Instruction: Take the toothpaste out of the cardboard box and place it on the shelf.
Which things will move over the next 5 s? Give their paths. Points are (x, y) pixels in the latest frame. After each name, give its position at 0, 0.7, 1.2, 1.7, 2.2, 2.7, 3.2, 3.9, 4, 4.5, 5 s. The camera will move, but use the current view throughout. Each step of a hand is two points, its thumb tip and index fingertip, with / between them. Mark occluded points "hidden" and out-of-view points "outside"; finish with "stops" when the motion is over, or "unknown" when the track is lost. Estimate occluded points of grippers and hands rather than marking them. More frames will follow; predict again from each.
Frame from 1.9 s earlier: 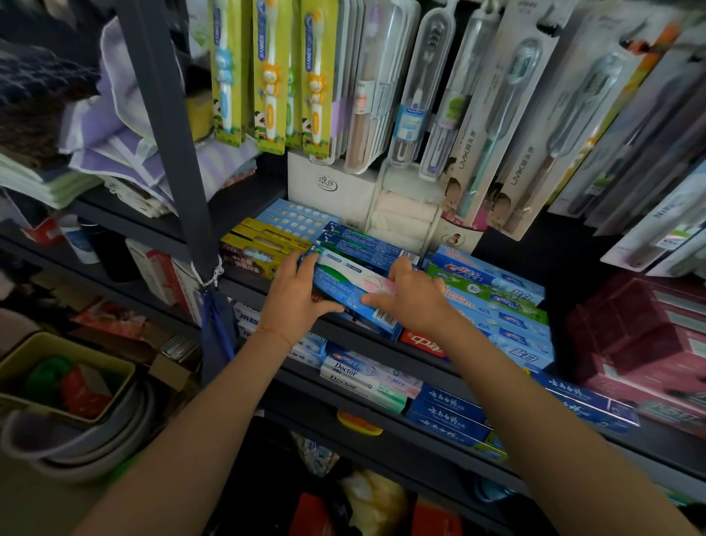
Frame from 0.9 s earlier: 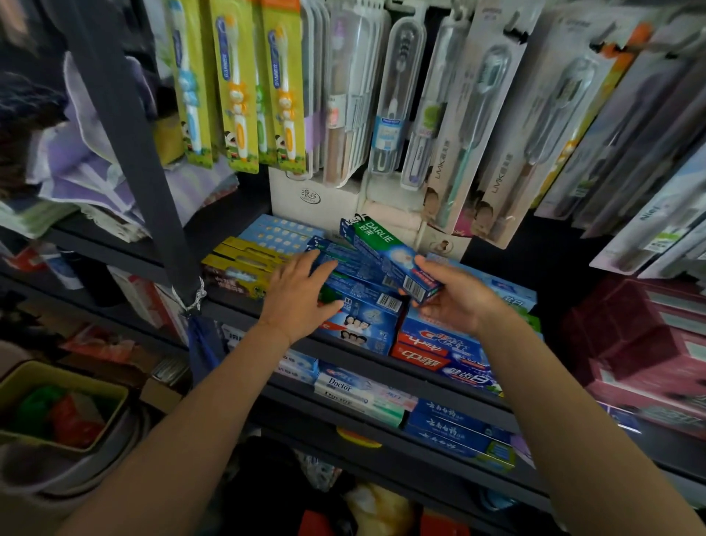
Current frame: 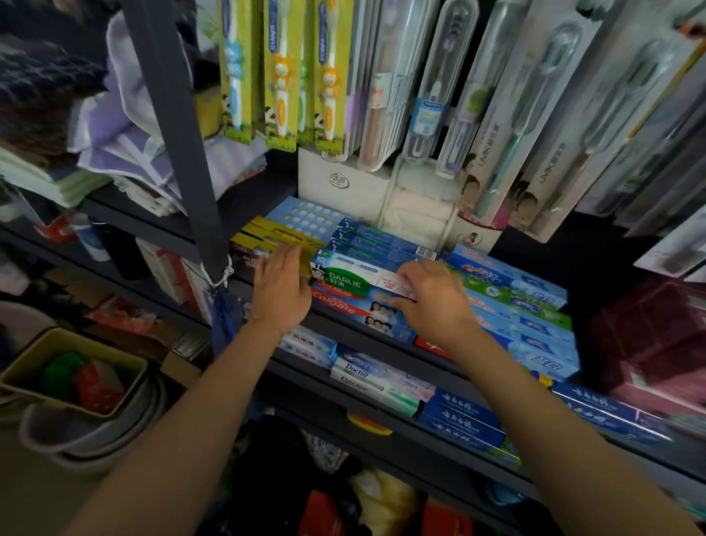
left hand: (301, 281)/(299, 247) (363, 294)/(337, 234) (361, 296)/(334, 234) (355, 215)/(352, 215) (412, 261)/(412, 238) (418, 269)/(419, 247) (458, 336)/(457, 288) (398, 329)/(396, 313) (374, 333)/(375, 324) (326, 318)/(328, 302) (325, 311)/(336, 290)
right hand: (391, 296)/(403, 279) (369, 257)/(399, 232) (368, 248)/(393, 245) (386, 257)/(420, 242) (452, 273)/(472, 256) (453, 291)/(472, 271) (474, 348)/(519, 292) (511, 341)/(514, 328) (472, 361)/(472, 373) (404, 373)/(419, 336) (393, 364)/(417, 333)

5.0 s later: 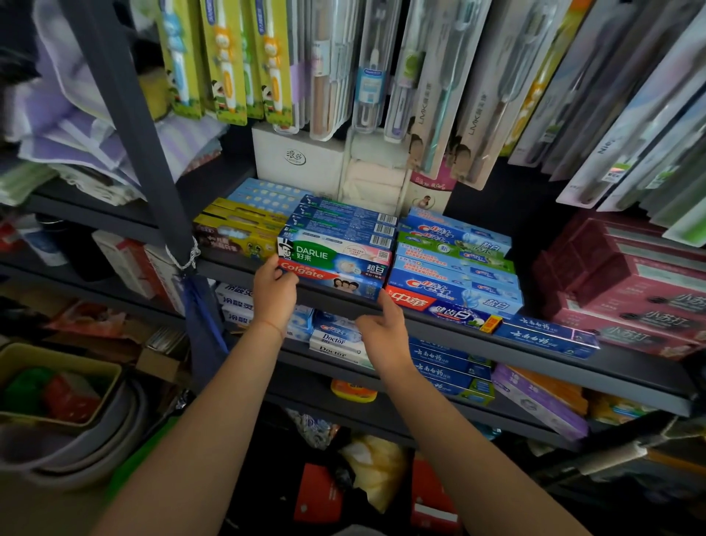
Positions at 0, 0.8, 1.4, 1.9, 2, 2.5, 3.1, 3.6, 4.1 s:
dark blue Yunnan Baiyao toothpaste box: (547, 336) (547, 336) (547, 336) (547, 336) (547, 336) (547, 336) (565, 336) (601, 337) (595, 326)
left hand: (294, 277)/(302, 257) (332, 260)/(338, 276) (336, 258)/(338, 275) (335, 257)/(337, 275) (335, 258)/(337, 275) (414, 285)/(400, 310) (404, 301)/(396, 287) stops
right hand: (362, 316)/(382, 287) (358, 213)/(372, 204) (346, 213)/(359, 212) (345, 213)/(359, 212) (345, 212)/(359, 210) (447, 239)/(454, 232) (493, 324)/(517, 310) (534, 326)/(536, 300) (496, 314)/(517, 285)

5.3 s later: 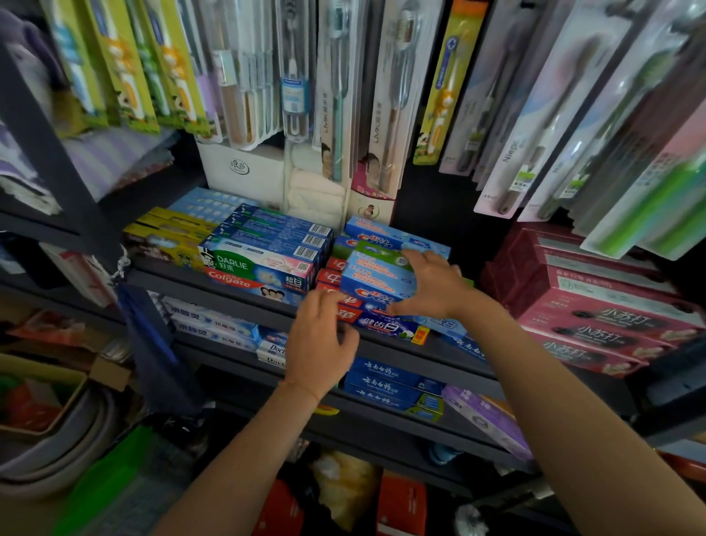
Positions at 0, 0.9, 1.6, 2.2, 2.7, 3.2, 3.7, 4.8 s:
bundle of red and blue Zhonghua toothpaste boxes: (371, 320) (375, 314) (362, 373) (379, 338) (385, 311) (384, 315) stops
bunch of light blue Crest toothpaste boxes: (397, 287) (425, 268) (377, 293) hidden hidden hidden hidden hidden
green Crest toothpaste box: (384, 253) (420, 240) (363, 263) (376, 256) (386, 255) (384, 256) (387, 254) (394, 251)
left hand: (350, 321)/(344, 294) (376, 342)/(387, 276) (353, 404)/(376, 324) (373, 378)/(397, 292) (389, 340)/(406, 268) stops
right hand: (386, 308)/(403, 248) (407, 287)/(427, 236) (363, 313)/(373, 254) (382, 252)/(384, 259) (432, 262)/(430, 263) (422, 268)/(423, 267) (419, 283)/(424, 276) (422, 275)/(436, 277)

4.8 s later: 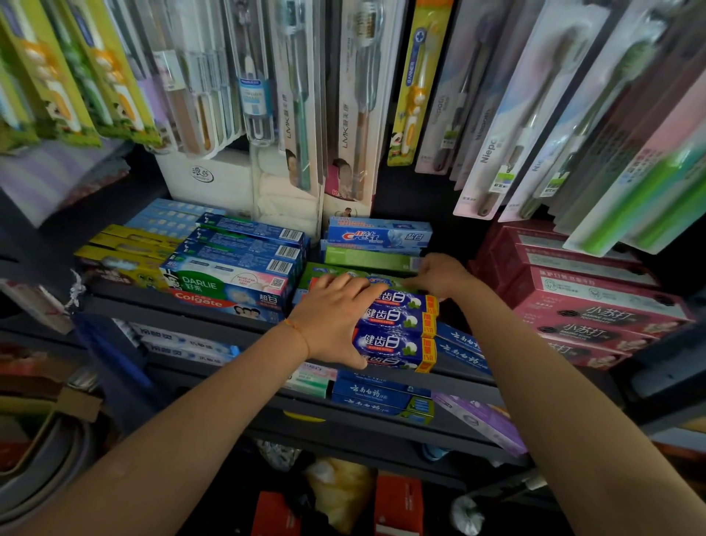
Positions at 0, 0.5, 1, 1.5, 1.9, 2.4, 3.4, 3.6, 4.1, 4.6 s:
blue Crest toothpaste box: (379, 233) (379, 233) (379, 233) (379, 233) (379, 233) (379, 233) (379, 233) (369, 232) (366, 233) (359, 239)
right hand: (404, 279)/(419, 280) (409, 273)/(412, 254) (414, 260)/(401, 265) (386, 277)/(398, 268) (386, 232)/(410, 248) (398, 269)/(402, 240) (415, 227)/(412, 222) (400, 250)/(406, 218) (393, 248)/(396, 227) (392, 264)/(390, 246)

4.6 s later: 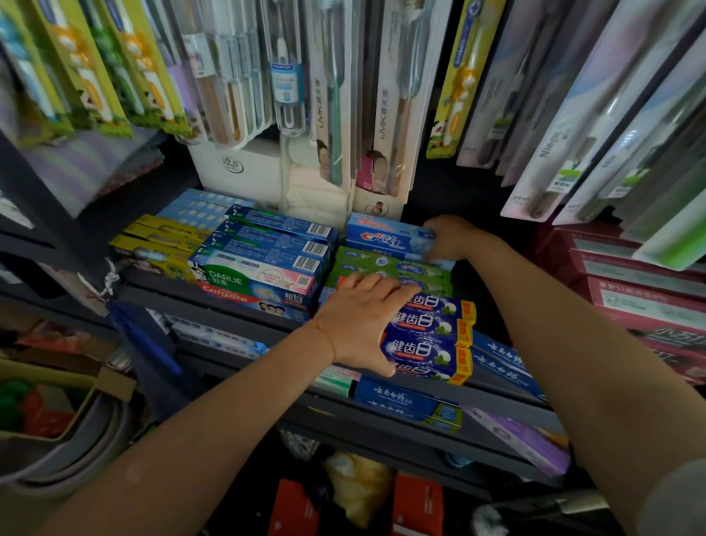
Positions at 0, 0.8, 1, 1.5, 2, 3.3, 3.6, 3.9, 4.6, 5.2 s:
bundle of red and blue Zhonghua toothpaste boxes: (399, 330) (398, 328) (403, 323) (392, 298) (391, 295) (385, 294) (384, 294) (385, 290) (386, 289) (380, 292)
left hand: (399, 364)/(418, 280) (401, 364)/(418, 279) (402, 360)/(421, 271) (390, 331)/(414, 256) (313, 345)/(311, 335) (318, 339)/(312, 320) (320, 336)/(311, 318) stops
right hand: (426, 264)/(424, 243) (416, 254)/(425, 232) (427, 247)/(436, 219) (446, 249)/(453, 239) (465, 310)/(478, 294) (447, 312)/(442, 305) (447, 311)/(440, 304) (451, 310)/(443, 303) (459, 296)/(457, 290) (435, 288)/(473, 273)

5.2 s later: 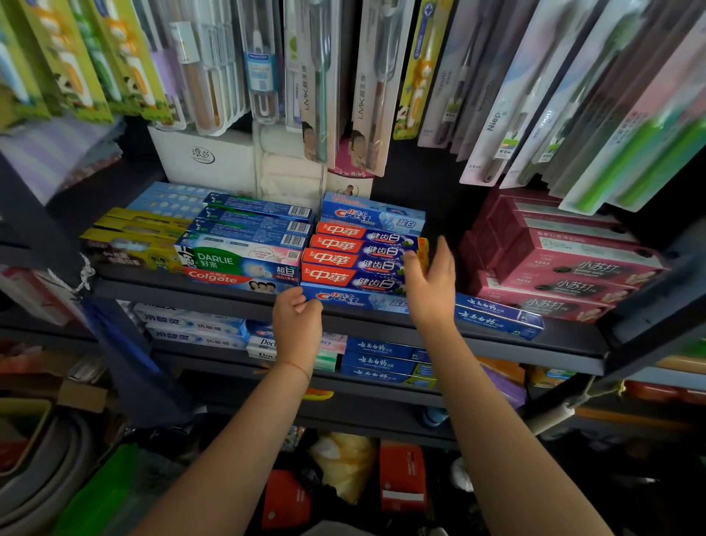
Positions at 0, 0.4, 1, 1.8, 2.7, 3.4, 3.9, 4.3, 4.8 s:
left hand: (313, 301)/(305, 288) (327, 301)/(328, 294) (331, 301)/(331, 293) (335, 300)/(338, 296) (335, 304)/(338, 299) (375, 256)/(365, 228) (386, 256)/(370, 224) (385, 257)/(370, 228) (391, 249)/(369, 229)
right hand: (411, 249)/(440, 236) (349, 282)/(361, 221) (372, 229)/(396, 206) (405, 295)/(416, 288) (415, 301)/(423, 290) (424, 237)/(440, 232) (412, 246)/(411, 237) (421, 246)/(428, 244) (408, 217)/(419, 198)

